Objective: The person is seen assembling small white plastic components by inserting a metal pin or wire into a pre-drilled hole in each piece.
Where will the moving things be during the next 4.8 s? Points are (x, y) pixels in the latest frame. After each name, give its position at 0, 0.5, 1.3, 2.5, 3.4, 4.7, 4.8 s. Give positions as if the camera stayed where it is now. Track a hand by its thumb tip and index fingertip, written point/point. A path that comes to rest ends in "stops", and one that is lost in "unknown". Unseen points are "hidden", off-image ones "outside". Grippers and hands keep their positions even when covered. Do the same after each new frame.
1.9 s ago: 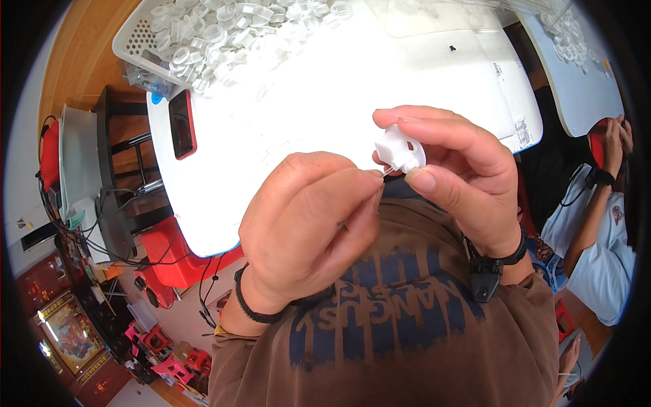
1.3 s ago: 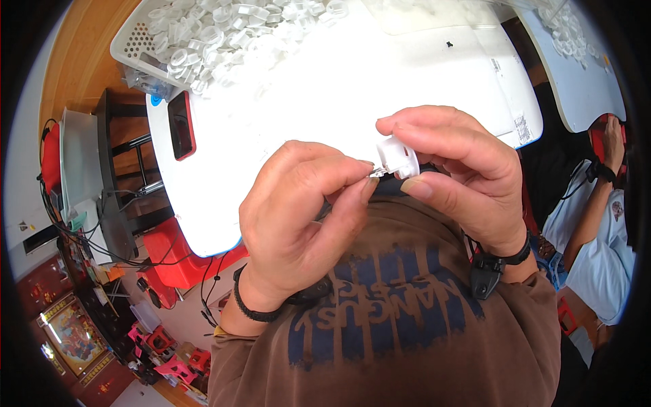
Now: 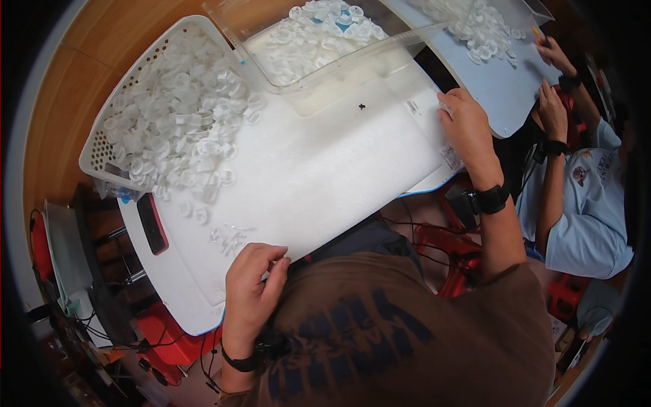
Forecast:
white plastic cap: (444, 106) (453, 34) hidden hidden hidden hidden hidden
white plastic cap: hidden hidden hidden (299, 206) (298, 265) (301, 256) (301, 256)
small metal wire pin: hidden hidden hidden (251, 264) (278, 281) (297, 277) (298, 277)
left hand: (284, 261)/(282, 252) (279, 272)/(276, 264) (257, 236)/(257, 228) (240, 273)/(232, 257) (277, 282)/(261, 280) (292, 280)/(282, 281) (298, 280)/(285, 281)
right hand: (443, 110)/(439, 99) (437, 43)/(440, 6) (231, 170)/(227, 162) (301, 215)/(290, 195) (314, 262)/(281, 234) (323, 266)/(306, 236) (324, 265)/(307, 236)

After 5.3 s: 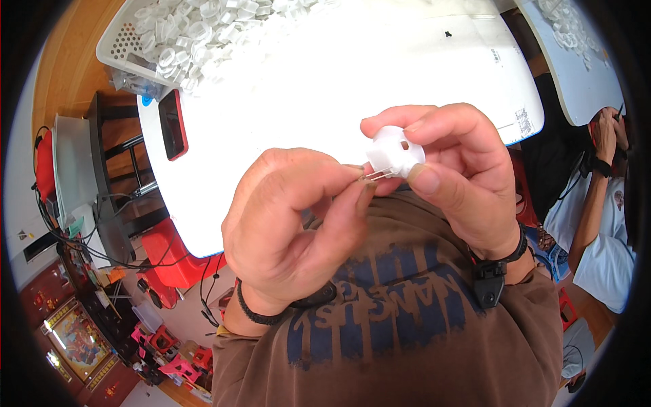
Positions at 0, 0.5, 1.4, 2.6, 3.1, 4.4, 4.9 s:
white plastic cap: (395, 153) (389, 166) (402, 144) (399, 151) (401, 164) (528, 34) hidden
left hand: (357, 185)/(348, 177) (367, 181)/(352, 174) (369, 184)/(359, 177) (377, 181)/(373, 170) (368, 179)/(374, 170) (281, 172)/(275, 165) (243, 166)/(243, 163)
right hand: (425, 173)/(408, 124) (430, 159)/(387, 127) (422, 176)/(413, 139) (418, 179)/(398, 123) (415, 197)/(398, 147) (529, 41)/(528, 21) (282, 42)/(261, 21)

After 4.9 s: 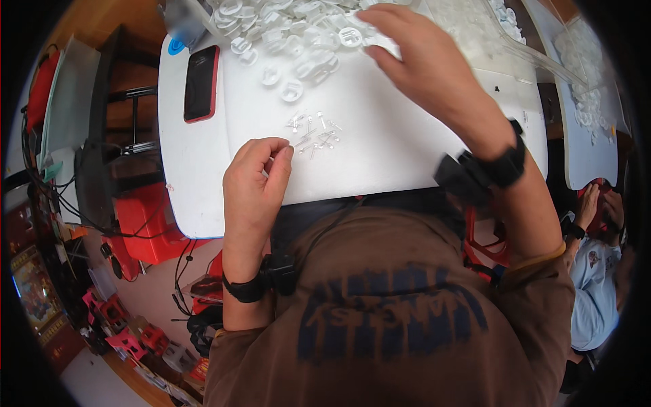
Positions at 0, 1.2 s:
left hand: (287, 151)/(284, 147) (330, 140)/(328, 137)
right hand: (383, 44)/(372, 15) (422, 106)/(424, 100)

